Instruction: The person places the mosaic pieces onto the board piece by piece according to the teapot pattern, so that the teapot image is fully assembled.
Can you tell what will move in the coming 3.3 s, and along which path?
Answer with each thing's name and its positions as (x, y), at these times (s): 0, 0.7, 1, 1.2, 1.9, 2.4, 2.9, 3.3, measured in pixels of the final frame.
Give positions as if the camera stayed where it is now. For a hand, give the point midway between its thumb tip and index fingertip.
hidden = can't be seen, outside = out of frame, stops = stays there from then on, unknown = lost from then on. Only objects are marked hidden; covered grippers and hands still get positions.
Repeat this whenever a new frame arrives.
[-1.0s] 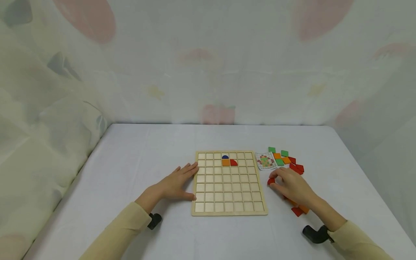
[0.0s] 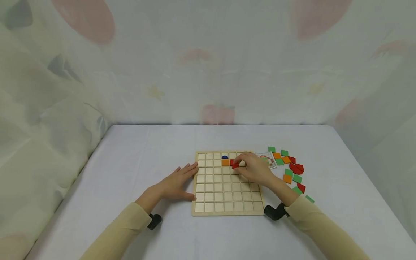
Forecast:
red quarter-circle tile: (235, 165) (222, 161) (220, 160) (219, 160) stops
right hand: (230, 168) (216, 162) (214, 161) (213, 161) (212, 162) (212, 163) (214, 162) (225, 163)

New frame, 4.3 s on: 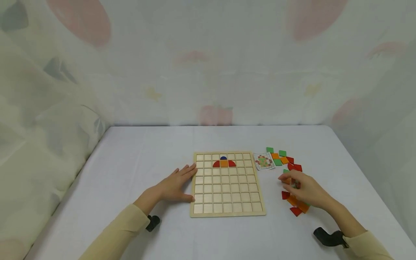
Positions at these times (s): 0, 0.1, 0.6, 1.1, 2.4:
green square tile: hidden (294, 192) (294, 192) (295, 191) (279, 176)

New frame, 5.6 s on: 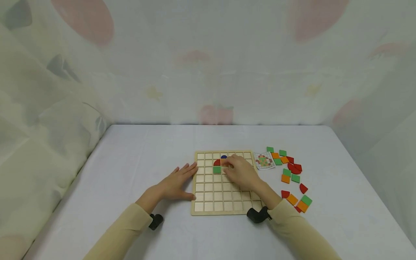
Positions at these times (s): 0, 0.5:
right hand: (219, 168) (241, 168)

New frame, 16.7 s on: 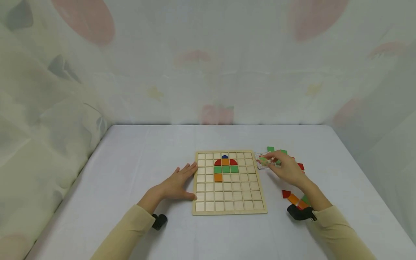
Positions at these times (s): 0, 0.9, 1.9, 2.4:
green square tile: hidden (278, 161) (280, 162) (265, 163)

